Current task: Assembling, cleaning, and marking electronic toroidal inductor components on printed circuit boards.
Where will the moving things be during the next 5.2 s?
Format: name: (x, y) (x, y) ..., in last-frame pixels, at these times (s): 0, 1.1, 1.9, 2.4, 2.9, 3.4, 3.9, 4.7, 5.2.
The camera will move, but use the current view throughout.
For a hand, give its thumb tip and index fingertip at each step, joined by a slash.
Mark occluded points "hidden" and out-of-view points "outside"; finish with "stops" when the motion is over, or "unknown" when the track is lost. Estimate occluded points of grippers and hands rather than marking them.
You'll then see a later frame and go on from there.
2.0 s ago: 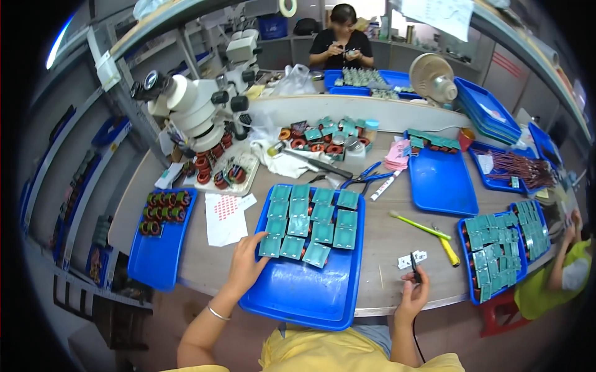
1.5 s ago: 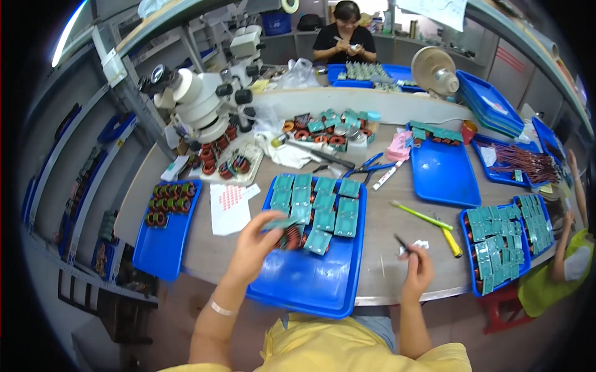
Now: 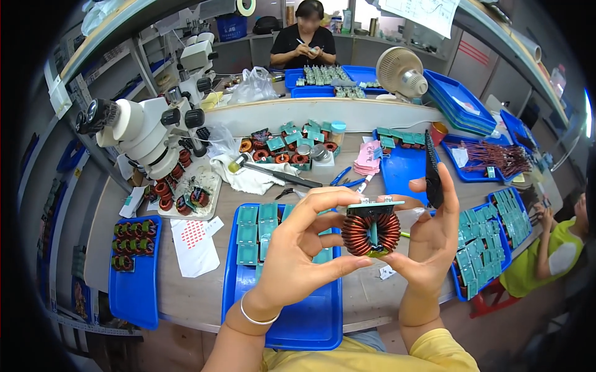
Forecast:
copper toroidal inductor on green board: (372, 228) (388, 241) (395, 246) (380, 238) (380, 244) (380, 246) (376, 247) stops
black tweezers: (433, 172) (467, 185) (474, 189) (468, 201) (433, 249) (420, 251) (411, 245) (408, 241) (409, 239)
left hand: (367, 262)/(359, 196) (379, 285)/(362, 212) (376, 289)/(370, 220) (379, 274)/(374, 205) (386, 279)/(378, 210) (384, 277)/(386, 213) (387, 276)/(379, 216) stops
right hand: (376, 257)/(437, 166) (382, 279)/(471, 179) (386, 279)/(476, 186) (423, 274)/(476, 193) (439, 265)/(442, 247) (412, 264)/(430, 245) (407, 261)/(423, 248) (407, 254)/(418, 239) (405, 251)/(418, 237)

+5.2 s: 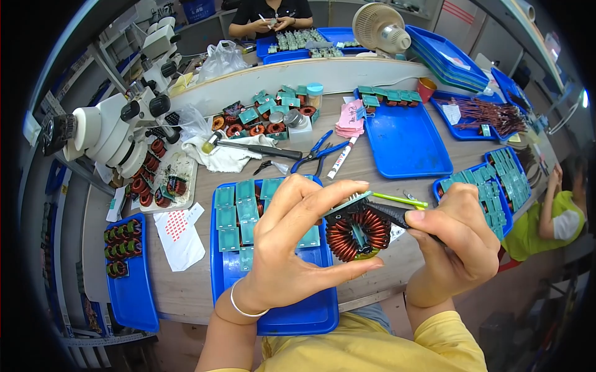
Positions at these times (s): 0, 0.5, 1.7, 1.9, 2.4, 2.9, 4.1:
copper toroidal inductor on green board: (358, 229) (356, 231) (355, 230) (351, 222) (351, 219) (351, 220) (370, 217)
black tweezers: (397, 216) (394, 216) (388, 215) (379, 215) (380, 212) (381, 211) (418, 162)
left hand: (375, 263)/(356, 188) (376, 265)/(354, 188) (368, 258)/(354, 190) (359, 243)/(349, 185) (357, 237)/(346, 182) (362, 242)/(345, 183) (368, 253)/(352, 186)
right hand: (394, 231)/(409, 215) (392, 229)/(404, 215) (388, 229)/(396, 215) (387, 238)/(385, 217) (388, 234)/(389, 214) (386, 228)/(390, 211) (379, 258)/(425, 146)

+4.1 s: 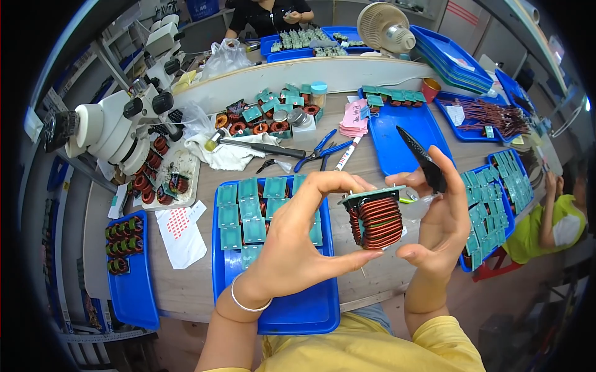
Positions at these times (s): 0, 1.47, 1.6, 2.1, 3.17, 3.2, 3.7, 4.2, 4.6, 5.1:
copper toroidal inductor on green board: (374, 218) (381, 224) (382, 224) (374, 221) (327, 237) (322, 240) (217, 245) (117, 272) stops
black tweezers: (424, 163) (462, 179) (469, 184) (450, 189) (368, 185) (361, 190) (415, 187) (420, 242) (415, 247) (413, 249)
left hand: (372, 254)/(356, 187) (369, 260)/(361, 198) (370, 258)/(364, 200) (361, 256)/(373, 189) (335, 254)/(330, 205) (327, 257)/(327, 212) (238, 257)/(215, 227) (137, 281)/(122, 262) (255, 280)/(254, 255) (279, 275)/(284, 264)
right hand: (383, 260)/(431, 147) (387, 261)/(467, 169) (385, 262)/(478, 173) (367, 254)/(462, 175) (346, 245)/(375, 186) (341, 247)/(366, 185) (387, 230)/(416, 173) (409, 264)/(424, 238) (404, 265)/(417, 245) (403, 268)/(417, 246)

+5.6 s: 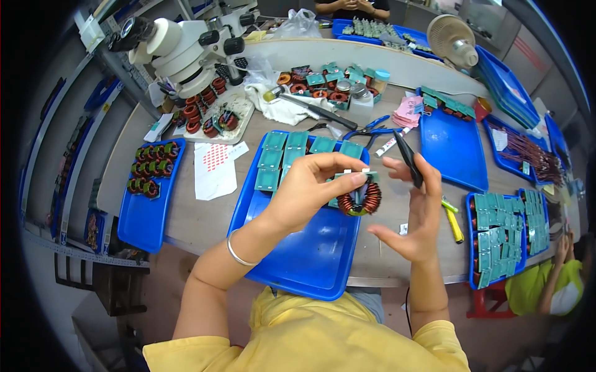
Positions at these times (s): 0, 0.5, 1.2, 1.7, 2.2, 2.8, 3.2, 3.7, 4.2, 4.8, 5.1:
copper toroidal inductor on green board: (359, 193) (427, 174) (408, 164) (412, 165) (417, 171) (420, 184) (416, 177) (419, 181) (410, 179) (404, 176) (405, 176)
black tweezers: (410, 160) (479, 159) (465, 139) (469, 148) (483, 162) (485, 185) (498, 178) (478, 198) (448, 197) (433, 191) (431, 191)
left hand: (358, 178)/(363, 171) (414, 215)/(421, 136) (395, 200)/(404, 128) (399, 210)/(403, 128) (398, 212)/(406, 137) (390, 216)/(417, 152) (397, 218)/(412, 149) (392, 218)/(416, 151) (395, 217)/(412, 160) (392, 212)/(409, 159) (394, 211)/(411, 159)
right hand: (364, 226)/(418, 153) (410, 206)/(484, 154) (393, 200)/(469, 131) (395, 202)/(474, 143) (400, 209)/(493, 162) (389, 226)/(489, 184) (440, 239)/(502, 175) (486, 210)/(486, 186) (434, 210)/(458, 189) (426, 207)/(443, 196) (427, 206)/(442, 188)

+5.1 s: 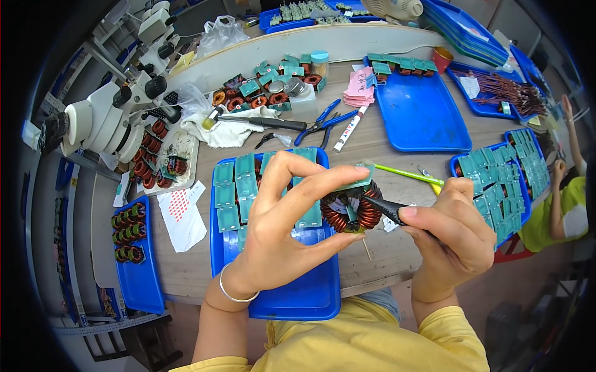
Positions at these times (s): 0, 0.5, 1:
right hand: (393, 225)/(405, 208) (396, 215)/(408, 195) (398, 220)/(408, 202)

